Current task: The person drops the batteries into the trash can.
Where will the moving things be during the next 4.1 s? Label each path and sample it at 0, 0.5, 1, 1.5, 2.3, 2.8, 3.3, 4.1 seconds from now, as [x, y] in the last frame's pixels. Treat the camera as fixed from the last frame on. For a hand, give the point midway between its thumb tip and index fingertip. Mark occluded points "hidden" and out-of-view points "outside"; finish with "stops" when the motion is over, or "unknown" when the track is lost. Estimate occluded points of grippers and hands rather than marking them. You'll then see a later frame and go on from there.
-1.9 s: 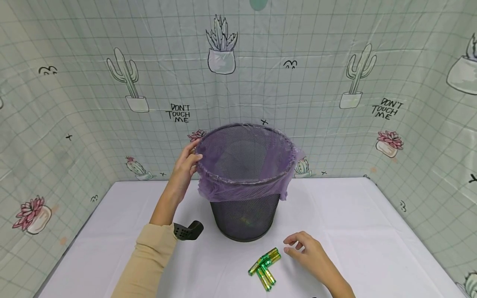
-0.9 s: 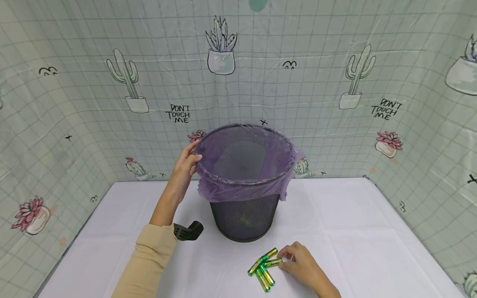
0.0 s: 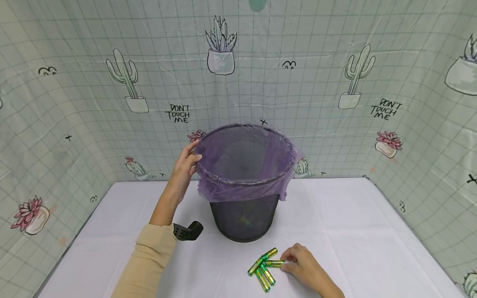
green and gold battery: [274, 263] [276, 249] [280, 222] [283, 194] [263, 176] hidden hidden hidden
right hand: [282, 263] [284, 250] [289, 224] [294, 198] [269, 177] [268, 178] [280, 183] [286, 221]

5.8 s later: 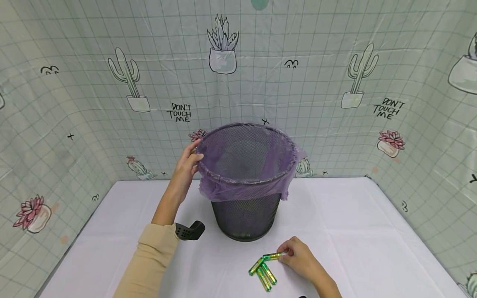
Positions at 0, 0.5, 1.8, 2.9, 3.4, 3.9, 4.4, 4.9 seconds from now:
green and gold battery: [272, 257] [274, 256] [280, 206] [266, 175] hidden hidden hidden hidden
right hand: [280, 253] [281, 254] [292, 209] [275, 176] [277, 175] [287, 189] [279, 236] [278, 277]

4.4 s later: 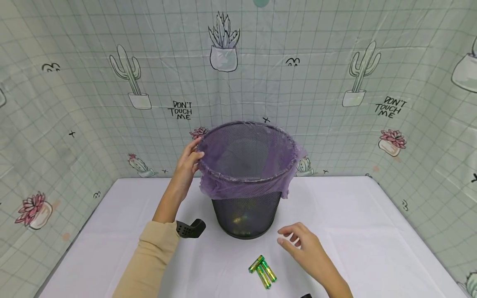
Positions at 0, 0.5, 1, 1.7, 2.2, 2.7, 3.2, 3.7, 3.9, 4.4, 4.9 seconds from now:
green and gold battery: [269, 272] [269, 272] [270, 270] [271, 273] [275, 250] [281, 214] [282, 179] [276, 168] [276, 168] hidden hidden
right hand: [279, 234] [278, 274] [275, 275] [278, 276] [280, 254] [287, 219] [289, 186] [277, 173] [275, 173] [275, 173] [284, 178]

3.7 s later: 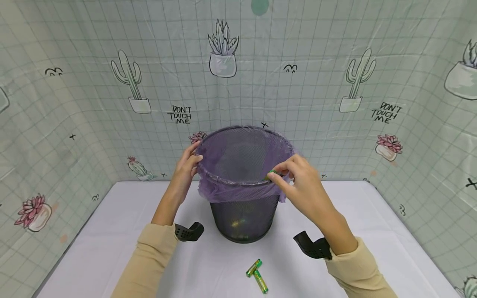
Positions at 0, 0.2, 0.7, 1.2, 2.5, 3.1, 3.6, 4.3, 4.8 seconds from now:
green and gold battery: [261, 282] [261, 282] [261, 282] [261, 282] [260, 280] [257, 281] [259, 275] [275, 215] [278, 183]
right hand: [274, 176] [272, 177] [272, 177] [281, 181] [265, 286] [266, 287] [267, 279] [283, 222] [288, 190]

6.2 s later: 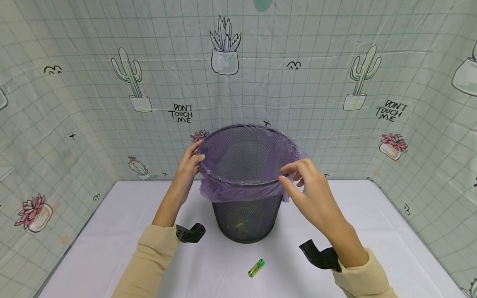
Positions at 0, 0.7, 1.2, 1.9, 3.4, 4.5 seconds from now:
green and gold battery: [256, 267] [256, 267] [256, 267] [259, 270] [271, 222] [271, 172]
right hand: [282, 176] [270, 234] [262, 266] [269, 269] [282, 225] [284, 177]

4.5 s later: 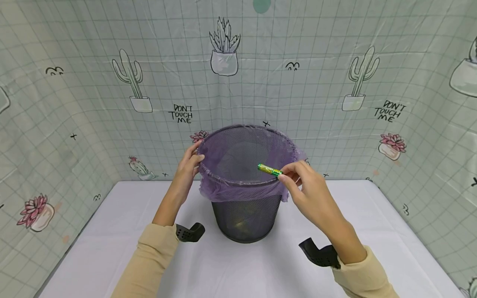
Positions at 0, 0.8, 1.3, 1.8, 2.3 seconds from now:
left hand: [205, 148] [205, 149] [205, 149] [202, 147] [192, 153]
right hand: [282, 177] [280, 175] [282, 176] [286, 181] [289, 194]

